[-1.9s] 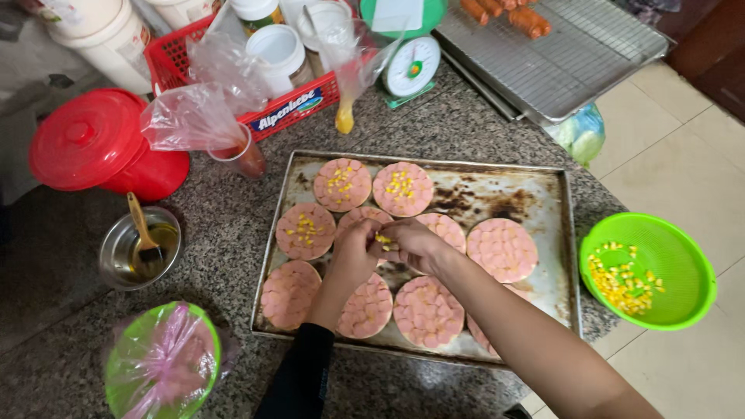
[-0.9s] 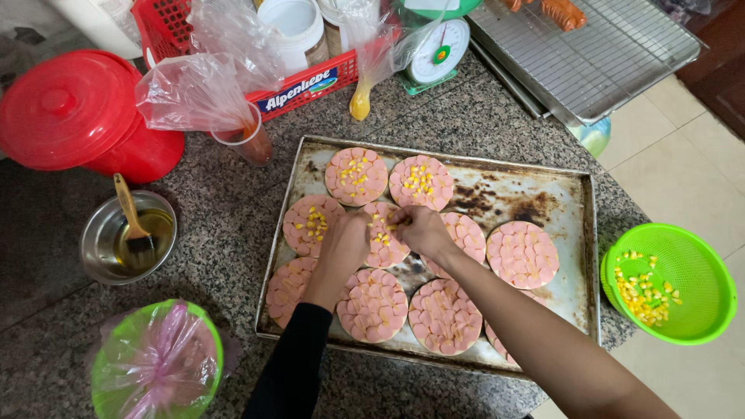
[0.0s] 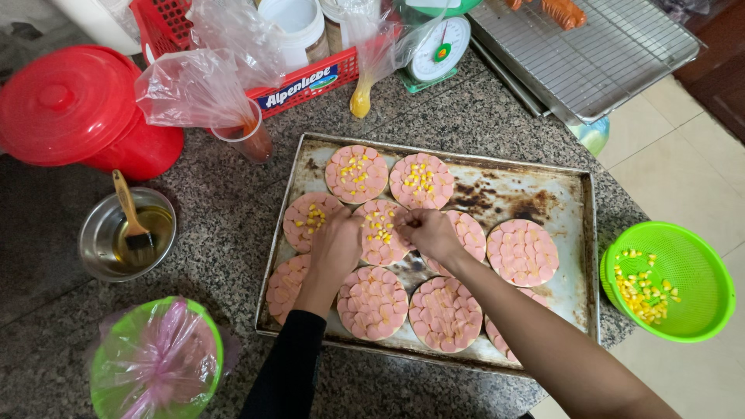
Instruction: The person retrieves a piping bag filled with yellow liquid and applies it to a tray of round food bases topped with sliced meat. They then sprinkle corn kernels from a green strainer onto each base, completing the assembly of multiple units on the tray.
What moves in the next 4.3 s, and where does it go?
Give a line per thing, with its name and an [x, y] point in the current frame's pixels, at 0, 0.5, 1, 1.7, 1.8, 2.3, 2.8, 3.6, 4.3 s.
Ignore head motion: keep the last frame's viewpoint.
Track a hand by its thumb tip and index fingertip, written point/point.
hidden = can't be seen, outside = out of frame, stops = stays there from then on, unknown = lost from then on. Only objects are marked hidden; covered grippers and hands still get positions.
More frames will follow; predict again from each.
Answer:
left hand: [358, 230]/[357, 227] [360, 240]/[369, 223] [364, 248]/[379, 233] [364, 239]/[371, 215] [368, 239]/[374, 217] [566, 258]/[546, 229] [586, 266]/[574, 223] [586, 266]/[572, 229] [552, 260]/[543, 244]
right hand: [399, 228]/[399, 228] [396, 213]/[388, 214] [397, 217]/[398, 222] [446, 214]/[435, 214] [484, 214]/[474, 216] [612, 235]/[618, 232] [581, 260]/[576, 256] [609, 233]/[601, 249] [605, 228]/[597, 244]

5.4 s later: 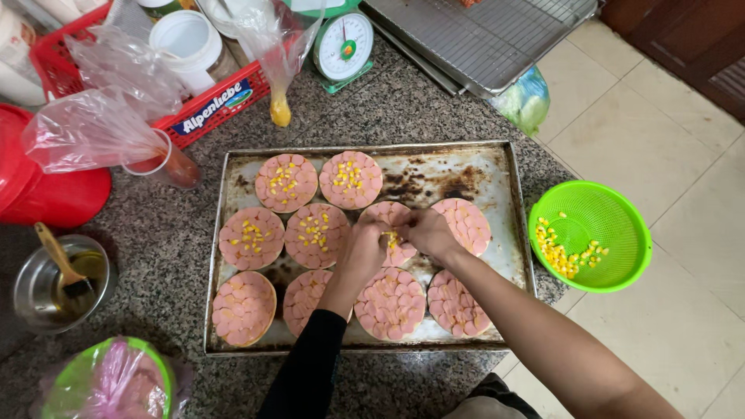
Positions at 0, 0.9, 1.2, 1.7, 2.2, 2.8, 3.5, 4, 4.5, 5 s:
left hand: [385, 236]/[388, 229] [374, 241]/[388, 225] [374, 248]/[392, 235] [370, 245]/[382, 235] [362, 246]/[373, 232] [371, 252]/[385, 239] [488, 237]/[480, 207] [529, 241]/[520, 225] [530, 239]/[512, 216] [507, 236]/[502, 228]
right hand: [400, 229]/[398, 226] [405, 226]/[405, 229] [411, 227]/[406, 229] [407, 233]/[406, 226] [424, 228]/[417, 223] [437, 223]/[433, 230] [560, 213]/[558, 217] [528, 228]/[531, 230] [526, 222]/[528, 230] [559, 203]/[560, 214]

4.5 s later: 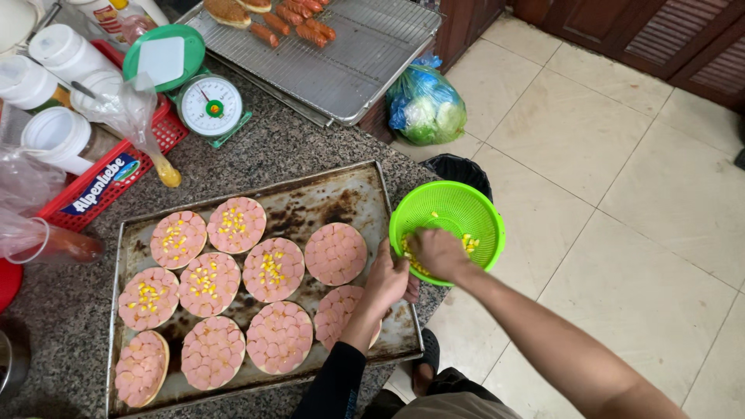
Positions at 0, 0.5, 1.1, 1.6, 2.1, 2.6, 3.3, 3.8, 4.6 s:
handful of corn kernels: hidden [451, 235] [342, 252] [340, 260] [338, 260] [336, 263] [336, 263] [332, 259] [333, 256]
left hand: [406, 256]/[395, 235] [382, 258]/[383, 249] [349, 262]/[338, 239] [332, 258]/[336, 255] [315, 253]/[329, 235] [320, 256]/[327, 249] [328, 249]/[326, 242] [318, 251]/[323, 245] [372, 265]/[373, 246]
right hand: [410, 238]/[420, 244] [438, 214]/[439, 225] [349, 229]/[333, 234] [343, 255]/[348, 255] [344, 244]/[342, 238] [341, 250]/[339, 244] [343, 240]/[337, 234] [333, 241]/[341, 251] [404, 260]/[433, 245]

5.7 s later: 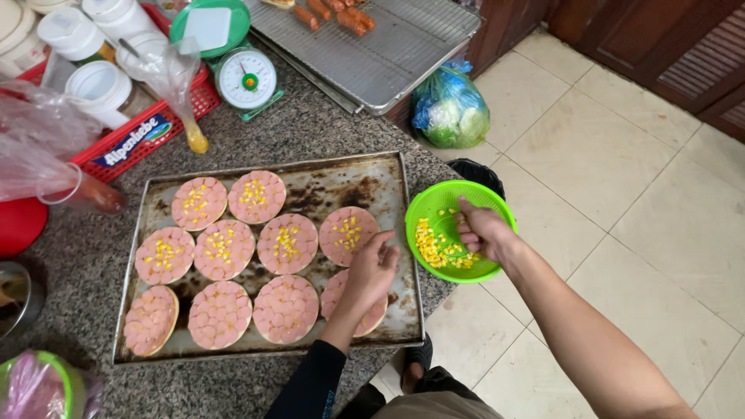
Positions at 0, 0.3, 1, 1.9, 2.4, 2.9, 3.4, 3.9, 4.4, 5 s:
handful of corn kernels: [468, 227] [432, 221] [218, 314] [143, 331] [152, 336] [152, 331] [147, 335] [139, 346] [149, 334] [139, 339]
left hand: [396, 249]/[393, 236] [377, 253]/[377, 242] [177, 328]/[183, 313] [140, 332]/[141, 311] [142, 338]/[151, 325] [131, 336]/[140, 324] [127, 342]/[136, 323] [129, 343]/[131, 339] [142, 349]/[148, 340] [125, 342]/[130, 334]
right hand: [461, 198]/[461, 219] [429, 195]/[435, 211] [223, 284]/[211, 296] [163, 326]/[160, 320] [176, 324]/[187, 316] [179, 311]/[185, 305] [174, 311]/[183, 304] [152, 323]/[150, 320] [165, 312]/[187, 316] [193, 290]/[187, 296]

